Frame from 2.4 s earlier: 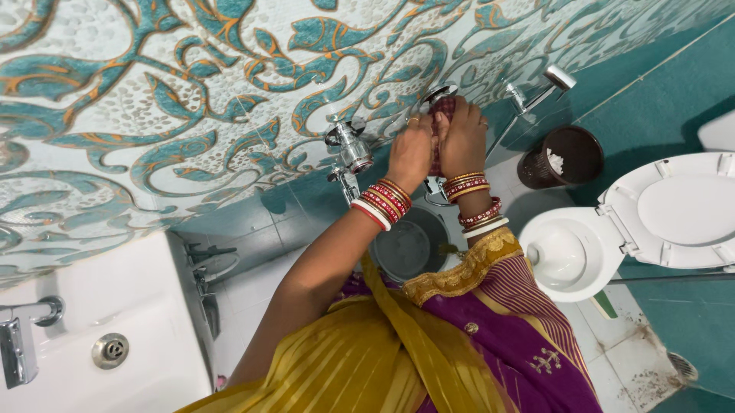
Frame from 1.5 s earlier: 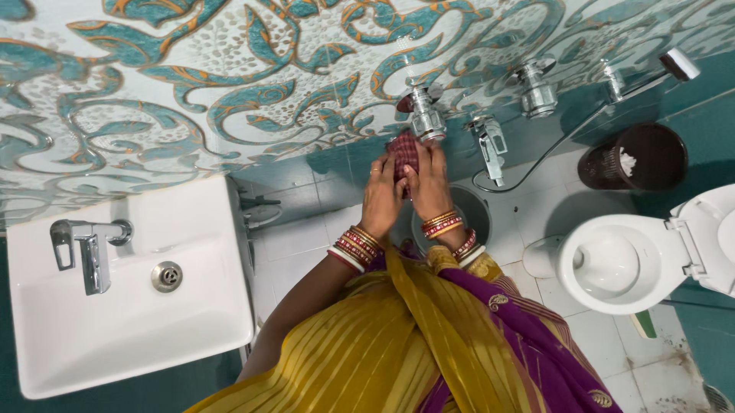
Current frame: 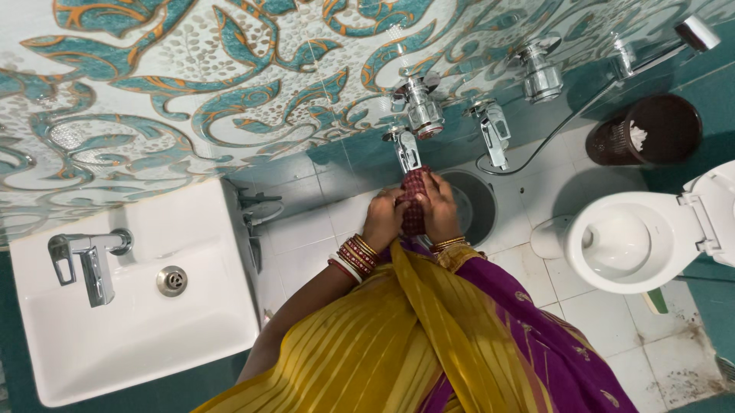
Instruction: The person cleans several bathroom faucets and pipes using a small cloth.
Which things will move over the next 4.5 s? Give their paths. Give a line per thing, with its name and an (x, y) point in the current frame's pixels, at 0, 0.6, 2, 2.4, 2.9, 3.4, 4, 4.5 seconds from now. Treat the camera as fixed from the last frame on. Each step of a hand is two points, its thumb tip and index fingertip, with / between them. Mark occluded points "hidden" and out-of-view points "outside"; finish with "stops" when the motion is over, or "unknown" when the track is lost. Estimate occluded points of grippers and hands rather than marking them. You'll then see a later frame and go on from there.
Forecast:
maroon checkered cloth: (415, 197) (403, 172) (406, 185) (407, 192) (451, 203) (488, 131) (487, 129) (494, 145)
left hand: (409, 205)/(408, 197) (402, 174)/(396, 155) (405, 176)/(400, 158) (409, 193)/(401, 178) (450, 208)/(450, 198) (488, 132)/(486, 104) (485, 127)/(481, 102) (483, 148)/(487, 122)
right hand: (420, 194)/(425, 173) (408, 168)/(413, 151) (409, 170)/(412, 157) (413, 188)/(417, 164) (453, 196)/(459, 172) (490, 132)/(501, 103) (488, 128)/(500, 101) (499, 143)/(511, 115)

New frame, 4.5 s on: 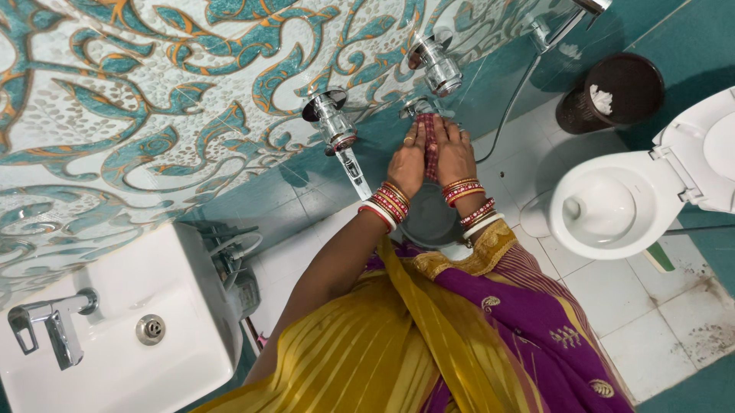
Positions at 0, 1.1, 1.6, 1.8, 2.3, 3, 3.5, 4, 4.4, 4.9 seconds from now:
maroon checkered cloth: (430, 145) (428, 163) (428, 161) (431, 165) (428, 165) (427, 164) (432, 170) (425, 169) (426, 163) (427, 171)
left hand: (421, 149)/(420, 122) (414, 154)/(413, 129) (415, 160)/(416, 132) (427, 169)/(423, 145) (419, 166)/(418, 141) (417, 165)/(419, 134) (419, 174)/(424, 146) (415, 153)/(418, 135) (418, 154)/(419, 129) (420, 171)/(421, 145)
right hand: (434, 142)/(437, 113) (427, 142)/(428, 138) (431, 149)/(431, 126) (435, 161)/(437, 137) (430, 158)/(429, 142) (432, 156)/(433, 136) (437, 168)/(436, 144) (432, 151)/(431, 139) (435, 150)/(432, 130) (434, 167)/(435, 141)

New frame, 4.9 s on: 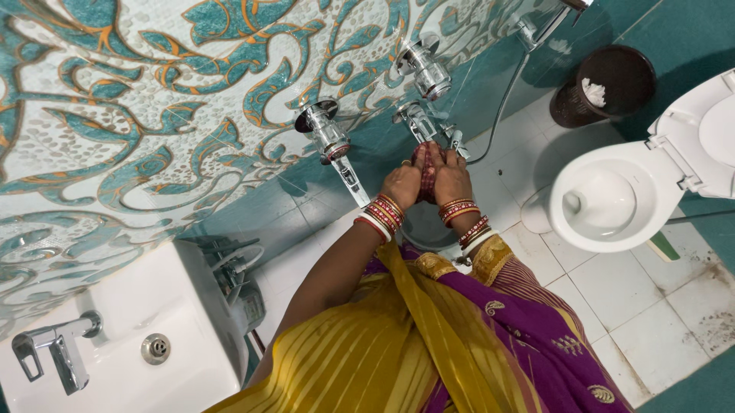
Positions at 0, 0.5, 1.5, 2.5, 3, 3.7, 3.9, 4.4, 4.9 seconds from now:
maroon checkered cloth: (427, 172) (425, 166) (433, 164) (420, 164) (429, 160) (417, 158) (416, 148) (413, 143) (428, 163)
left hand: (420, 172)/(420, 147) (411, 160)/(417, 134) (421, 160)/(425, 135) (410, 147)/(414, 134) (415, 154)/(424, 132) (403, 168)/(398, 149) (408, 163)/(407, 146) (410, 160)/(409, 135) (420, 179)/(422, 154)
right hand: (434, 167)/(433, 142) (433, 156)/(430, 135) (437, 155)/(437, 137) (422, 141)/(426, 142) (430, 147)/(436, 132) (420, 159)/(434, 137) (417, 153)/(432, 147) (416, 149)/(428, 150) (428, 166)/(440, 141)

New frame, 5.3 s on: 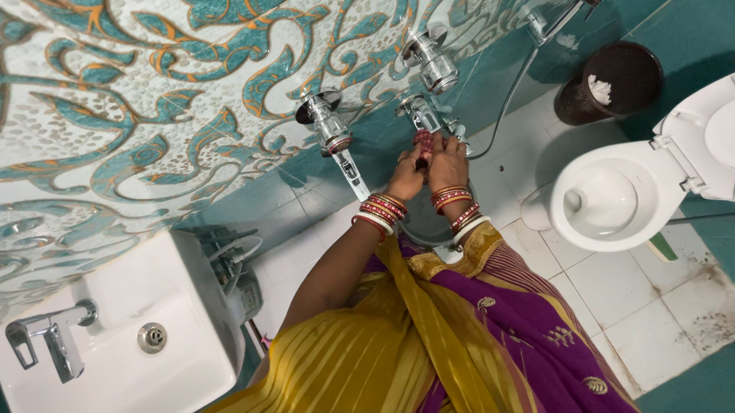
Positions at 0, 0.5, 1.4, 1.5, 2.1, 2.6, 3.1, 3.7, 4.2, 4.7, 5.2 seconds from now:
maroon checkered cloth: (424, 149) (415, 137) (403, 196) (378, 203) (318, 173) (324, 177) (322, 184) (324, 180) (325, 180) (330, 203) (335, 202)
left hand: (423, 169)/(418, 142) (413, 154)/(413, 131) (402, 206)/(400, 184) (376, 207)/(371, 187) (320, 189)/(304, 154) (318, 189)/(306, 153) (326, 202)/(310, 169) (316, 175)/(307, 150) (312, 177)/(305, 149) (323, 220)/(321, 192) (314, 205)/(311, 193)
right hand: (426, 155)/(439, 133) (416, 142)/(428, 138) (401, 188)/(408, 161) (374, 198)/(380, 168) (318, 175)/(311, 143) (321, 175)/(317, 148) (327, 194)/(319, 163) (322, 170)/(322, 158) (317, 168)/(321, 151) (337, 209)/(333, 174) (336, 197)/(352, 168)

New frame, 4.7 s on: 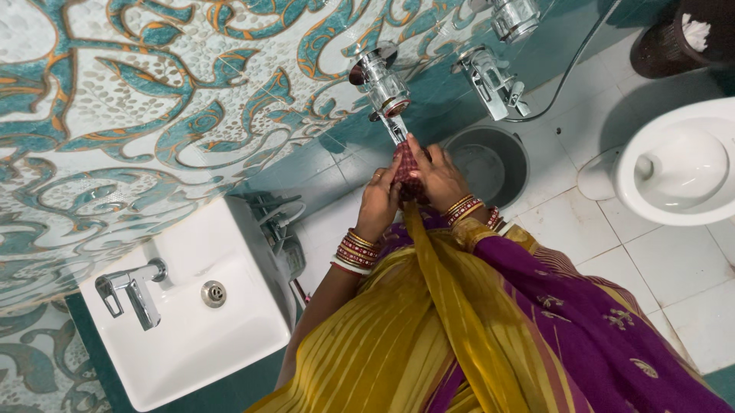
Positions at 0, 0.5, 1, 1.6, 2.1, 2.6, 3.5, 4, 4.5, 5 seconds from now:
maroon checkered cloth: (407, 168) (406, 167) (413, 174) (410, 168) (420, 193) (401, 162) (406, 144) (407, 166) (407, 163) (408, 159)
left hand: (398, 185)/(398, 155) (386, 170)/(383, 157) (403, 156)/(394, 142) (397, 144)/(397, 144) (407, 191)/(397, 186) (381, 160)/(373, 162) (415, 160)/(392, 134) (409, 155)/(384, 134) (420, 175)/(395, 149) (409, 157)/(391, 131)
right hand: (412, 173)/(411, 135) (408, 162)/(425, 131) (411, 155)/(412, 141) (413, 135)/(407, 122) (423, 178)/(425, 163) (416, 157)/(418, 137) (409, 148)/(408, 123) (409, 139)/(400, 118) (413, 166)/(416, 142) (408, 152)/(407, 124)

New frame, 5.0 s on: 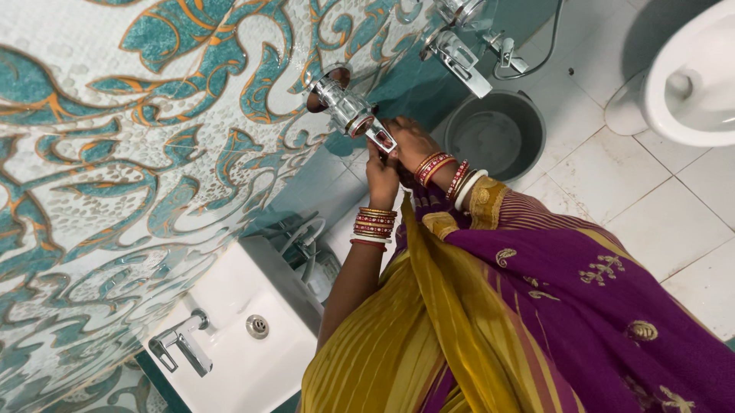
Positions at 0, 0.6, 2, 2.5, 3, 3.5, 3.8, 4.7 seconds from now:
maroon checkered cloth: (394, 155) (390, 160) (408, 173) (358, 134) (347, 110) (353, 124) (359, 147) (317, 85)
left hand: (395, 152)/(371, 132) (403, 172)/(380, 154) (414, 175)/(403, 157) (369, 157)/(310, 136) (366, 135)/(320, 105) (365, 142)/(327, 116) (370, 162)/(333, 136) (345, 132)/(314, 102)
right hand: (390, 148)/(382, 121) (397, 162)/(397, 139) (406, 162)/(404, 143) (364, 142)/(372, 84) (354, 129)/(347, 83) (356, 129)/(357, 100) (362, 146)/(362, 110) (316, 100)/(338, 84)

